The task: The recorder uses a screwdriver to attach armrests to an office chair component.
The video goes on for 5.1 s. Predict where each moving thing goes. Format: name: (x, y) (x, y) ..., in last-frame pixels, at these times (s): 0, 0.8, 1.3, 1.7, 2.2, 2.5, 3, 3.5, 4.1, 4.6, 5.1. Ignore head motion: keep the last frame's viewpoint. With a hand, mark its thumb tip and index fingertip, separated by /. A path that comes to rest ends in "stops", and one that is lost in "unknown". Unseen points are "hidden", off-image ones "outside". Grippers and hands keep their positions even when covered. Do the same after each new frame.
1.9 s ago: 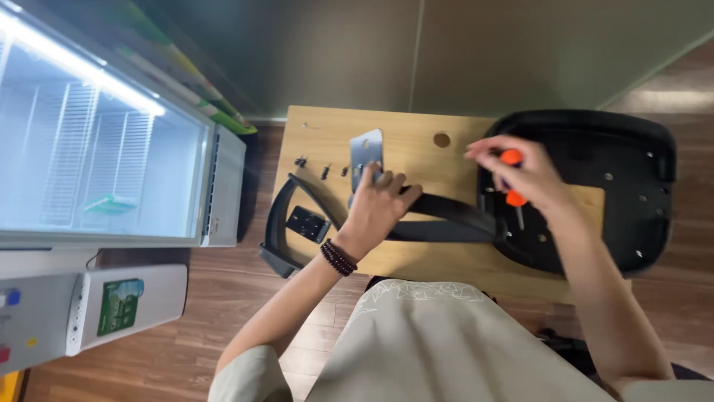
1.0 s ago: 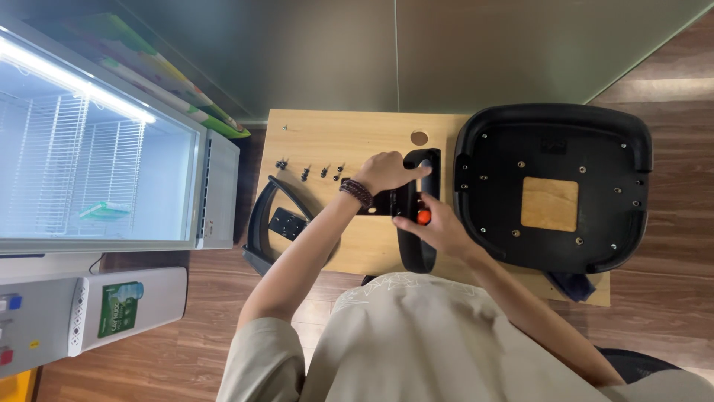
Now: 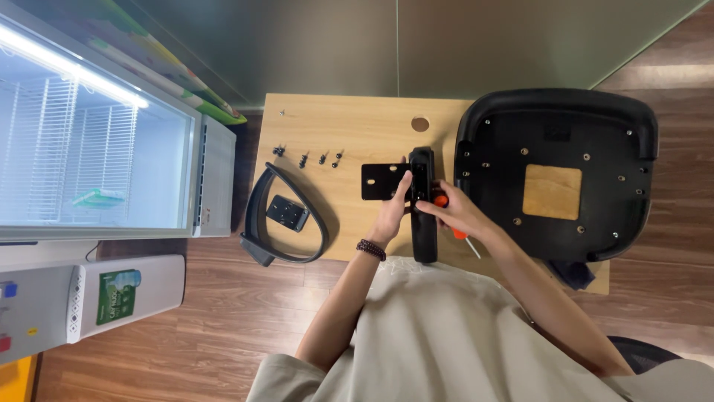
orange and blue screwdriver: (455, 224) (454, 143) (456, 148) (459, 148) (460, 149) (459, 152) (444, 162) (447, 158) (440, 152) (430, 159) (430, 164)
left hand: (407, 175)/(410, 167) (418, 177)/(417, 168) (423, 181)/(417, 162) (420, 178)/(416, 162) (423, 178)/(418, 159) (424, 178)/(418, 159) (425, 178)/(422, 161) (420, 179)/(421, 172) (420, 178)/(415, 161) (420, 186)/(422, 174) (420, 188)/(416, 168)
right hand: (419, 203)/(425, 195) (447, 122)/(457, 123) (450, 126)/(458, 128) (455, 124)/(465, 126) (456, 124)/(466, 127) (456, 129)/(465, 131) (427, 168)/(449, 155) (450, 165)/(451, 150) (452, 155)/(441, 134) (427, 171)/(418, 140) (435, 170)/(425, 142)

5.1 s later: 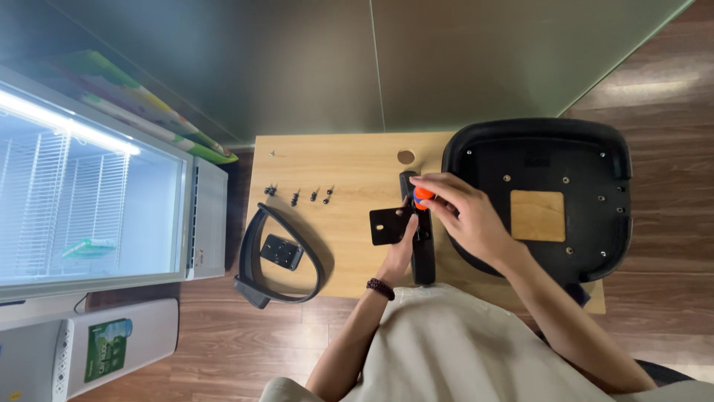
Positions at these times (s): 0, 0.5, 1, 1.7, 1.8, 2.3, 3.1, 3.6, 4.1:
orange and blue screwdriver: (421, 199) (433, 199) (423, 203) (431, 205) (432, 204) (436, 203) (436, 206) (431, 206) (436, 201)
right hand: (426, 204)/(415, 179) (422, 199)/(420, 188) (427, 201)/(427, 167) (436, 204)/(429, 181) (438, 201)/(432, 174) (438, 201)/(437, 177) (441, 204)/(437, 187) (439, 205)/(431, 186) (443, 200)/(444, 172)

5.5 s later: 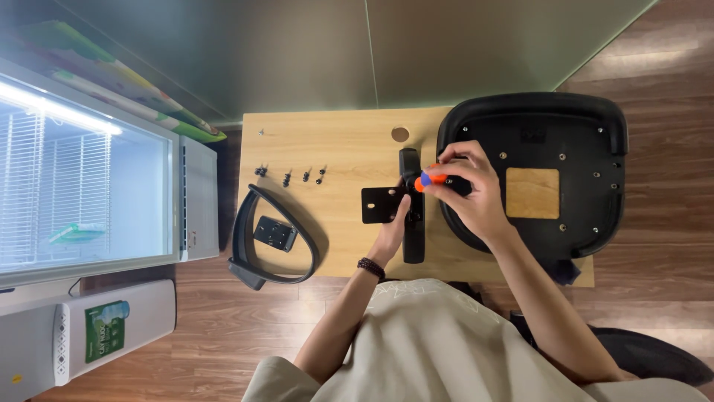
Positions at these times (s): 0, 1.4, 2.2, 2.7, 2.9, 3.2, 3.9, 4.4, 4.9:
right hand: (427, 188)/(429, 173) (437, 183)/(429, 169) (438, 190)/(441, 175) (443, 176)/(434, 158) (440, 183)/(438, 168) (441, 179)/(429, 162) (440, 185)/(439, 173) (435, 186)/(428, 170) (444, 182)/(433, 166)

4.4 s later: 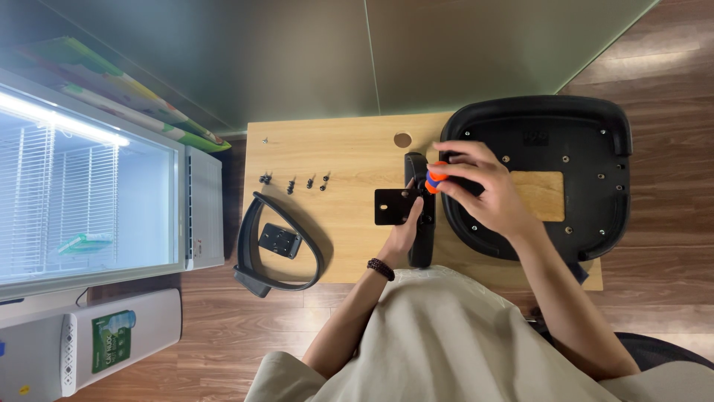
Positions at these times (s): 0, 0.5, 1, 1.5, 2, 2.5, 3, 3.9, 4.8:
right hand: (438, 184)/(431, 168) (447, 180)/(435, 165) (448, 176)/(439, 162) (445, 178)/(441, 155) (443, 186)/(439, 168) (447, 186)/(446, 162) (445, 185)/(445, 170) (442, 181)/(435, 168) (448, 173)/(450, 148)

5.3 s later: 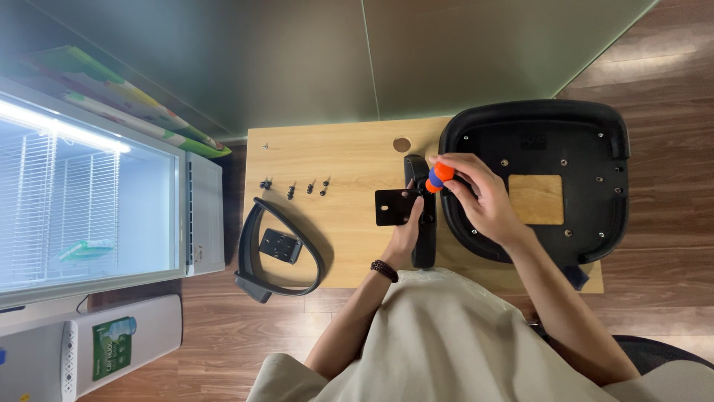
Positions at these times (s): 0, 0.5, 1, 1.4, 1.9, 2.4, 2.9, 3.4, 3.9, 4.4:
left hand: (421, 198)/(414, 177) (422, 200)/(417, 180) (420, 201)/(416, 183) (422, 202)/(418, 182) (422, 202)/(416, 182) (424, 202)/(420, 181) (421, 203)/(419, 183) (419, 202)/(417, 183) (421, 202)/(420, 184) (424, 203)/(425, 187)
right hand: (445, 183)/(438, 162) (449, 184)/(445, 160) (457, 180)/(450, 158) (455, 180)/(462, 160) (455, 181)/(456, 163) (446, 191)/(451, 177) (446, 190)/(451, 175) (448, 186)/(453, 173) (449, 190)/(448, 170) (445, 196)/(442, 176)

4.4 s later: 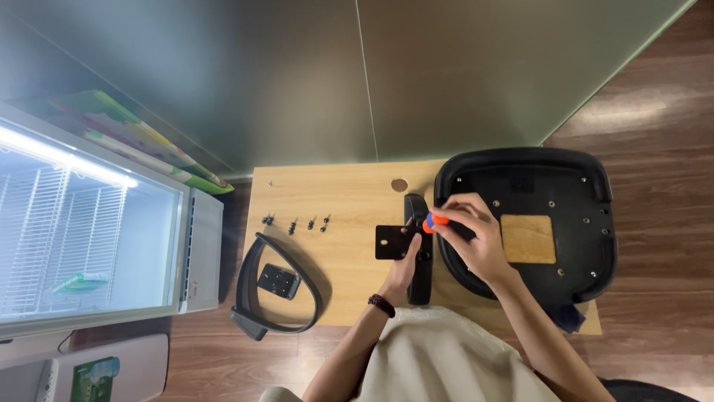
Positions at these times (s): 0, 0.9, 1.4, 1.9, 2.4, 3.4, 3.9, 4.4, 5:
orange and blue screwdriver: (432, 222) (462, 217) (458, 237) (365, 182) (366, 196) (362, 202) (359, 200) (394, 184) (458, 229)
black loop armrest with metal bracket: (418, 248) (417, 246) (409, 247) (389, 246) (386, 243) (391, 241) (394, 242) (404, 248) (419, 239)
small black screw: hidden (417, 223) (413, 231) (350, 194) (340, 195) (337, 201) (334, 210) (328, 213) (328, 213)
left hand: (418, 236)/(419, 221) (417, 235)/(411, 216) (407, 238)/(404, 222) (385, 238)/(390, 230) (385, 238)/(387, 223) (391, 239)/(400, 240) (392, 238)/(400, 233) (403, 240)/(407, 236) (416, 223)/(419, 217)
right hand: (437, 229)/(434, 210) (458, 207)/(454, 182) (416, 239)/(420, 228) (350, 198)/(352, 193) (347, 207)/(342, 197) (340, 219)/(340, 202) (333, 218)/(335, 202) (363, 196)/(366, 190) (465, 202)/(472, 206)

